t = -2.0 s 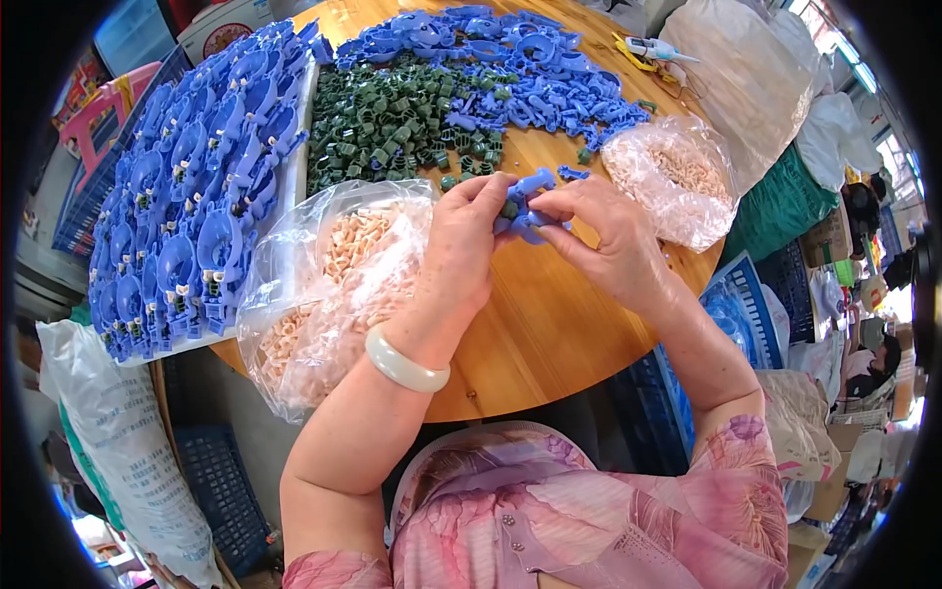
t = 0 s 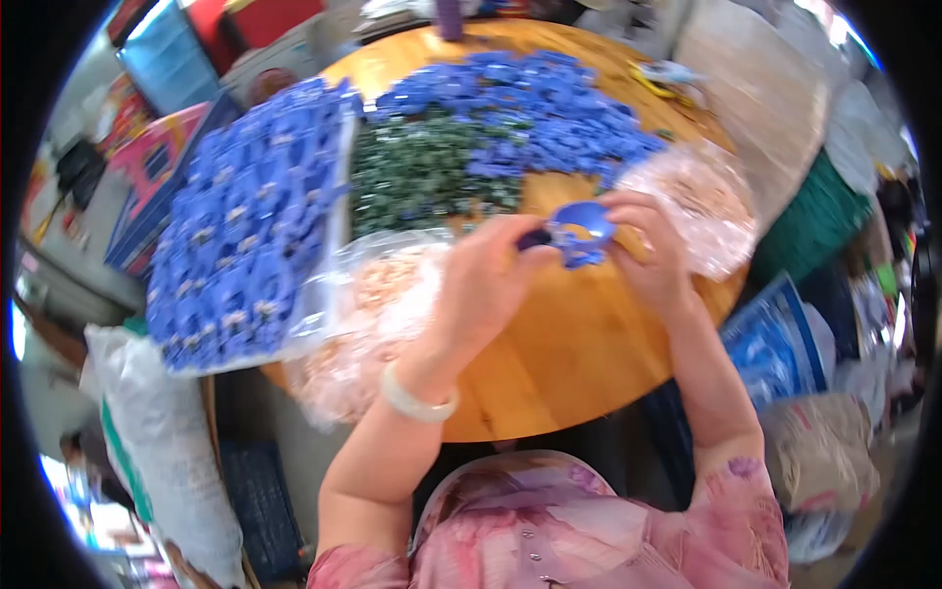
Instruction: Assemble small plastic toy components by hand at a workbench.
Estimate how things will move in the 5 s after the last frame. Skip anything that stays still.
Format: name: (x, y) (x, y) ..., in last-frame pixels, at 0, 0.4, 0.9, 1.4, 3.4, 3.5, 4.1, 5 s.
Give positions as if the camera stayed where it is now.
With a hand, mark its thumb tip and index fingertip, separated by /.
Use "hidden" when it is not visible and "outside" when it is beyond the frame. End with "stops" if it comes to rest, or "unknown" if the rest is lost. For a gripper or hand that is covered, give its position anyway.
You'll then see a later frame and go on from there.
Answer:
blue ring-shaped toy body: (577, 236) (589, 240) (199, 222) (177, 259) hidden hidden hidden hidden
blue ring-shaped toy body: hidden hidden hidden hidden (579, 143) (584, 150) (543, 227) (514, 218)
small dark green plastic piece: hidden hidden hidden hidden (608, 197) (608, 197) (608, 197) (594, 219)
left hand: (547, 248)/(536, 223) (567, 263)/(554, 228) (196, 241)/(182, 226) (182, 268)/(160, 263) (582, 314)/(586, 286) (577, 304)/(581, 274) (516, 232)/(540, 215) (476, 216)/(513, 201)
right hand: (603, 240)/(611, 215) (620, 242)/(627, 212) (625, 233)/(617, 207) (619, 239)/(607, 222) (588, 145)/(593, 157) (591, 143)/(587, 159) (566, 224)/(548, 238) (606, 200)/(604, 195)

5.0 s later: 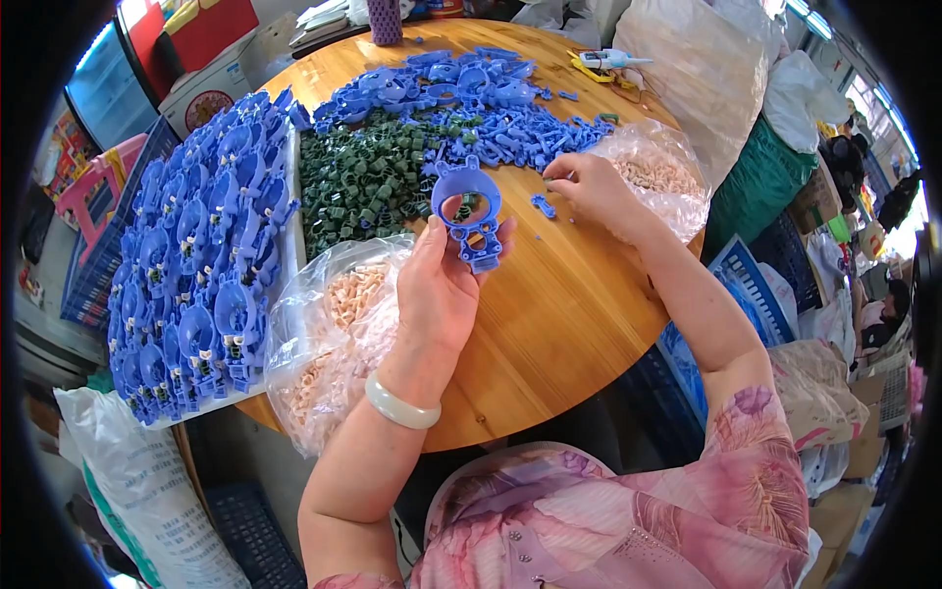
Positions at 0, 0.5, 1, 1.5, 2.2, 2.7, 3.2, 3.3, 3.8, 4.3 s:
blue ring-shaped toy body: (469, 215) (492, 220) (492, 226) (483, 221) (449, 213) (403, 186) (407, 184) (408, 183) (419, 183) (454, 183)
small dark green plastic piece: (547, 206) (541, 221) (597, 357) hidden hidden hidden hidden hidden hidden hidden
small dark green plastic piece: hidden hidden hidden hidden hidden hidden hidden hidden (478, 199) (472, 220)
left hand: (431, 217)/(465, 198) (464, 224)/(490, 213) (470, 233)/(494, 220) (458, 223)/(491, 219) (429, 228)/(453, 212) (396, 205)/(399, 183) unknown
right hand: (552, 186)/(549, 181) (549, 212)/(535, 206) (535, 229)/(529, 218) (685, 318)/(663, 324) (683, 367)/(670, 373) (505, 205)/(495, 197) (491, 213)/(489, 206) (490, 211)/(488, 202) (484, 200)/(486, 193) (486, 225)/(493, 216)

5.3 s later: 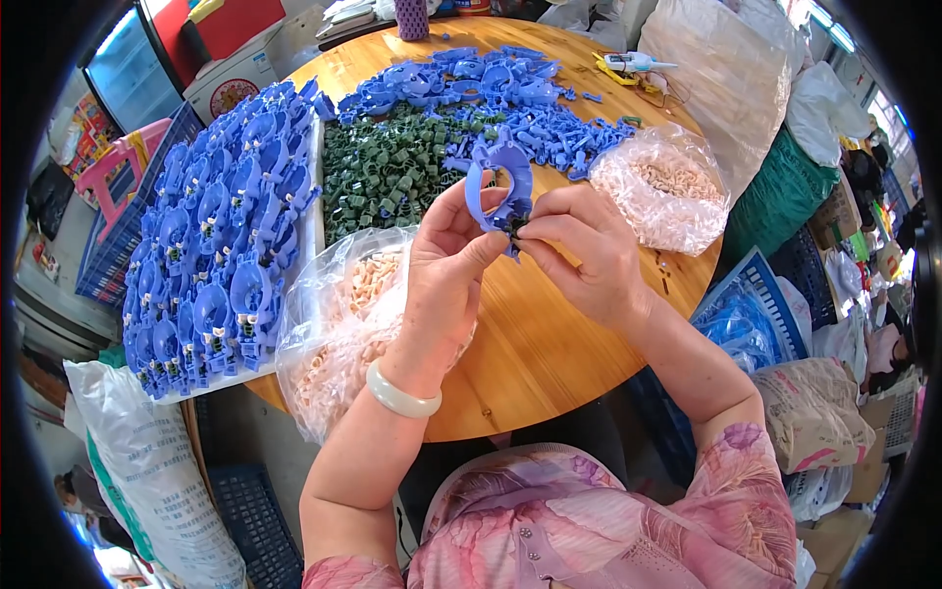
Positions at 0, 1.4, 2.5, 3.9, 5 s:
blue ring-shaped toy body: (502, 194) (504, 197) hidden (521, 214) (522, 232)
small dark green plastic piece: (517, 227) (524, 229) hidden (543, 243) hidden
small pale pink peg: hidden hidden hidden (518, 189) (538, 259)
left hand: (504, 234)/(486, 179) (505, 233)/(495, 181) (514, 227)/(523, 211) (525, 238)/(521, 196) (547, 274)/(517, 199)
right hand: (532, 246)/(534, 235) (536, 244)/(545, 236) (433, 249)/(428, 244) (535, 183)/(539, 178) (555, 264)/(559, 255)

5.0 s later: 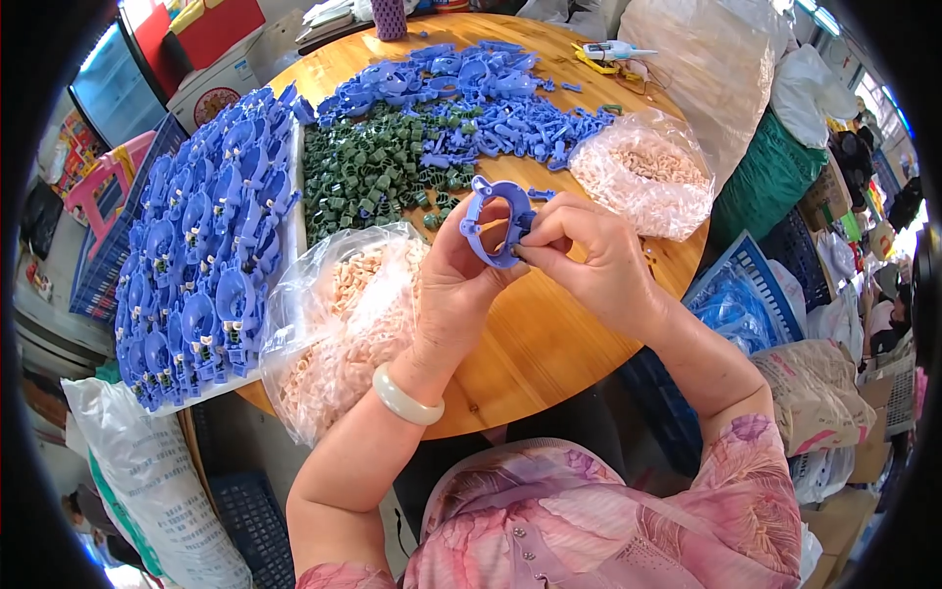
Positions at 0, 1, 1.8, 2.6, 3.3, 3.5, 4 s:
blue ring-shaped toy body: (497, 224) (504, 218) (503, 218) (505, 219) (520, 228) stops
small pale pink peg: hidden hidden hidden (544, 215) (540, 234) stops
left hand: (526, 265)/(492, 191) (516, 250)/(500, 200) (509, 249)/(499, 201) (509, 245)/(505, 200) (534, 264)/(517, 202) stops
right hand: (533, 254)/(536, 245) (631, 141)/(630, 139) (624, 162)/(624, 163) (565, 224)/(565, 218) (572, 245)/(575, 240) (569, 240)/(567, 232) (555, 241)/(561, 230)

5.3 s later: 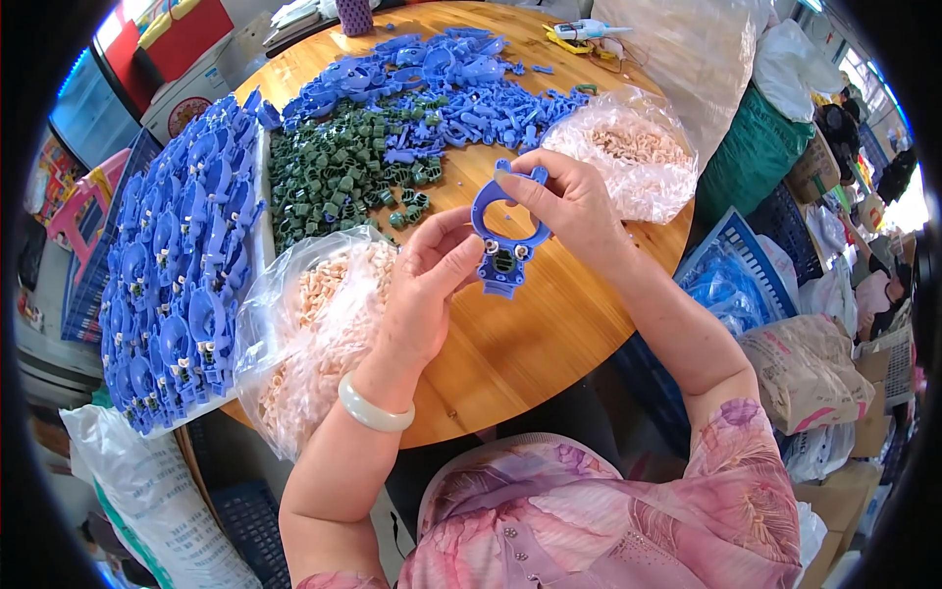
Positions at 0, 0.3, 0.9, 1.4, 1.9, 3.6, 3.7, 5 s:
blue ring-shaped toy body: (508, 231) (502, 243) (492, 222) (490, 220) (505, 239) (474, 231) (474, 230) (486, 246)
small dark green plastic piece: (503, 262) (499, 276) (493, 264) (490, 262) hidden (451, 242) (450, 241) (461, 252)
small pale pink peg: (490, 247) (485, 262) (484, 255) (478, 252) (491, 253) (467, 251) (466, 250) hidden
small pale pink peg: (523, 252) (516, 265) (506, 246) (503, 245) (520, 255) (457, 225) (457, 224) hidden
small blue toy arm: hidden hidden hidden hidden hidden (506, 185) (513, 182) (477, 222)
left hand: (470, 235)/(490, 217) (448, 219)/(493, 211) (453, 225)/(485, 200) (446, 220)/(482, 199) (491, 257)/(470, 198) (444, 225)/(454, 205) (439, 223)/(453, 204) (446, 226)/(470, 214)
right hand: (504, 179)/(507, 186) (497, 193)/(498, 192) (518, 251)/(521, 236) (517, 229)/(522, 198) (500, 181)/(495, 194) (508, 185)/(518, 179) (509, 186)/(519, 172) (485, 202)/(473, 210)

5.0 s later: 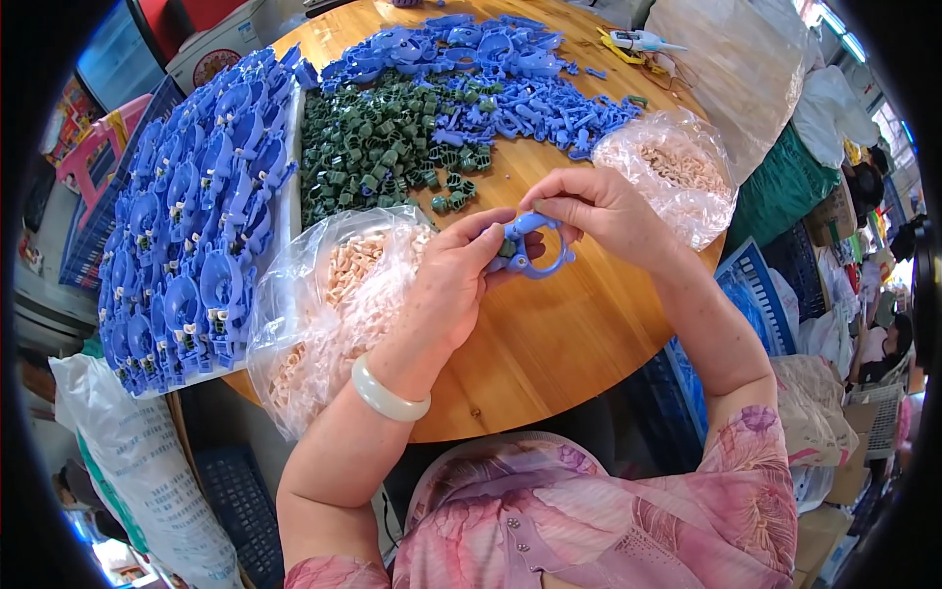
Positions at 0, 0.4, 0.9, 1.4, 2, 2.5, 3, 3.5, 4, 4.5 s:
blue ring-shaped toy body: (533, 247) (534, 251) (534, 254) (534, 258) (540, 260) (546, 269) (542, 262) (534, 246) stops
small dark green plastic piece: (506, 249) (509, 250) (510, 251) (512, 253) (519, 259) (528, 267) (519, 260) (510, 247) stops
small blue toy arm: (530, 222) (530, 224) (529, 227) (526, 234) (539, 234) (548, 244) (540, 236) (527, 221) stops
small blue toy arm: hidden hidden hidden hidden hidden (456, 138) (552, 155) (571, 231) (536, 254) (533, 253)
left hand: (497, 220)/(520, 212) (500, 222)/(524, 217) (502, 224)/(523, 220) (503, 227)/(526, 223) (507, 231)/(523, 225) (516, 239)/(531, 235) (513, 236)/(527, 230) (496, 224)/(514, 215) (496, 223)/(506, 211) (495, 224)/(502, 212)
right hand: (542, 204)/(527, 209) (537, 203)/(527, 209) (535, 213)/(527, 215) (542, 238)/(525, 221) (526, 180)/(516, 173) (473, 141)/(459, 127) (547, 154)/(550, 147) (573, 236)/(569, 224) (550, 247)/(547, 247) (546, 248)/(544, 254)

